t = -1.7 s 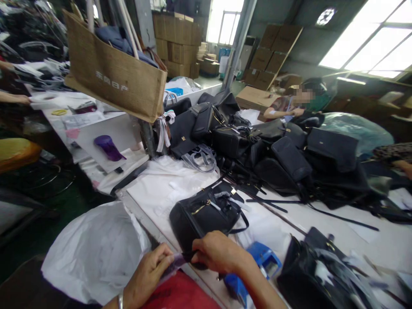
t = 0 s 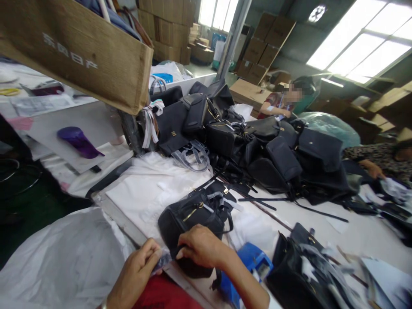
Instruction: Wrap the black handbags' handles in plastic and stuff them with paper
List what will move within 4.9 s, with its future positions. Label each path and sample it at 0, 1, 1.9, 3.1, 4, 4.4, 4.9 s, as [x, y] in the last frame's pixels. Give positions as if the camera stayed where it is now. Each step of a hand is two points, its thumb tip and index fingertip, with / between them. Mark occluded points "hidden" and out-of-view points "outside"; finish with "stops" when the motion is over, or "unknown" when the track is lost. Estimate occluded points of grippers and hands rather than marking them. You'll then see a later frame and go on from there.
black backpack with gold zipper: [193, 221] [199, 226] [204, 223] [213, 219] [220, 213] stops
clear plastic strap sleeve: [161, 260] [179, 247] [181, 229] [197, 216] [209, 197] [217, 196] [219, 194]
left hand: [171, 249]/[170, 260] [187, 238]/[183, 246] [188, 222]/[184, 231] [201, 214]/[199, 219] [213, 192]/[210, 198] [220, 191]/[218, 197] [223, 191]/[220, 195]
right hand: [184, 255]/[185, 248] [194, 250]/[194, 243] [207, 227]/[208, 228] [216, 212]/[214, 209] [222, 197]/[222, 199] [220, 197]/[218, 197] [221, 195]/[218, 196]

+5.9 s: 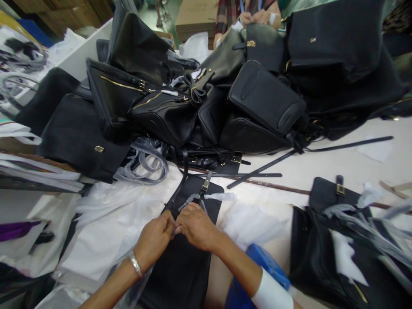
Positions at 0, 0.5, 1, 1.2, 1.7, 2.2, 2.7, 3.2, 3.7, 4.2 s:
black backpack with gold zipper: [183, 262] [184, 258] [185, 257] [186, 256] [186, 249] [185, 250] [186, 250] [184, 252] stops
clear plastic strap sleeve: [145, 275] [150, 265] [147, 277] [150, 274] [151, 272] [149, 273] [144, 270] [146, 271] [152, 273] [153, 275]
left hand: [179, 220]/[179, 227] [176, 215]/[177, 219] [183, 217]/[182, 222] [181, 216]/[180, 221] [182, 216]/[181, 221] [186, 210]/[183, 215] [186, 208]/[186, 210] [188, 208]/[187, 210] [193, 210]/[190, 211] [194, 209]/[191, 210]
right hand: [187, 227]/[188, 226] [192, 221]/[193, 221] [188, 223]/[190, 225] [192, 220]/[194, 221] [199, 207]/[194, 204] [192, 210]/[189, 209] [192, 210]/[191, 213] [194, 216]/[194, 217] [198, 216]/[198, 217] [201, 217]/[202, 214]

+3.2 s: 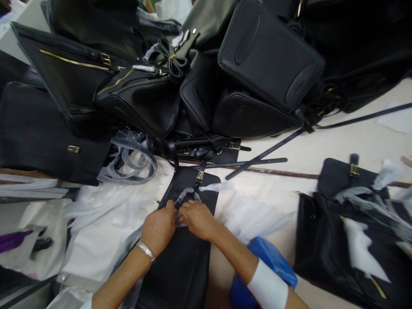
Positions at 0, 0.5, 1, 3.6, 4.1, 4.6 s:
black backpack with gold zipper: [179, 257] [179, 259] [178, 261] [168, 247] [136, 306] outside
clear plastic strap sleeve: [134, 288] [142, 289] [144, 289] [141, 240] [159, 177] [192, 157]
plastic-wrapped black strap: [126, 249] [126, 249] [126, 249] hidden [122, 205] [144, 160]
right hand: [189, 216]/[189, 217] [193, 215]/[193, 217] [196, 216]/[197, 213] [198, 219]/[190, 217] [200, 213]/[196, 213] unknown

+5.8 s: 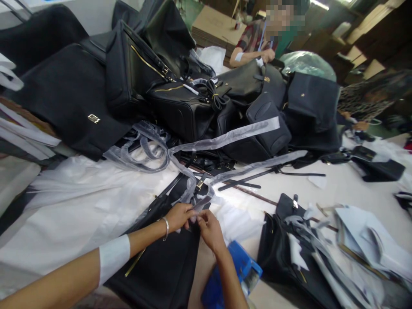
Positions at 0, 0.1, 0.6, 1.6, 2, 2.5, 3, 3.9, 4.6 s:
black backpack with gold zipper: [164, 262] [165, 250] stops
clear plastic strap sleeve: [241, 172] [222, 182] [219, 182] [223, 186] [217, 173] [212, 175] [216, 171] [215, 173] [209, 173]
left hand: [205, 210]/[204, 216] [206, 210]/[206, 215] [208, 192]/[210, 200] [211, 213]/[213, 216] [218, 189]/[222, 190] [215, 187]/[217, 193] [215, 190]/[216, 194] [214, 192]/[219, 198] [197, 188]/[198, 183]
right hand: [207, 214]/[205, 214] [209, 207]/[205, 203] [199, 212]/[196, 216] [205, 218]/[203, 210] [203, 211]/[201, 208] [211, 205]/[213, 194] [215, 202]/[215, 194] [209, 204]/[209, 198] [201, 203]/[197, 192]

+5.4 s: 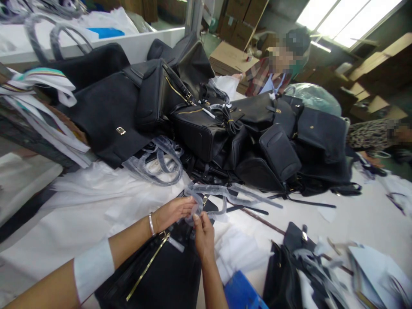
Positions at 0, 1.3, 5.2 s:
left hand: [201, 200]/[208, 204] [210, 200]/[214, 207] unknown

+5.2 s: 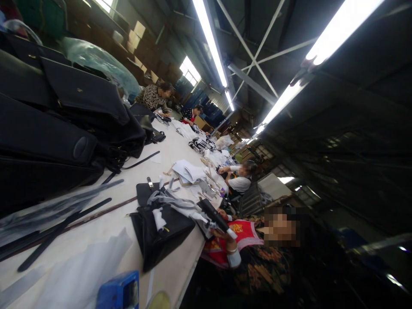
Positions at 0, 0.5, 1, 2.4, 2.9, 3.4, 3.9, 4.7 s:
small white paper sheet: hidden hidden [88, 275] [88, 275] [88, 275] [107, 257] [114, 218] hidden

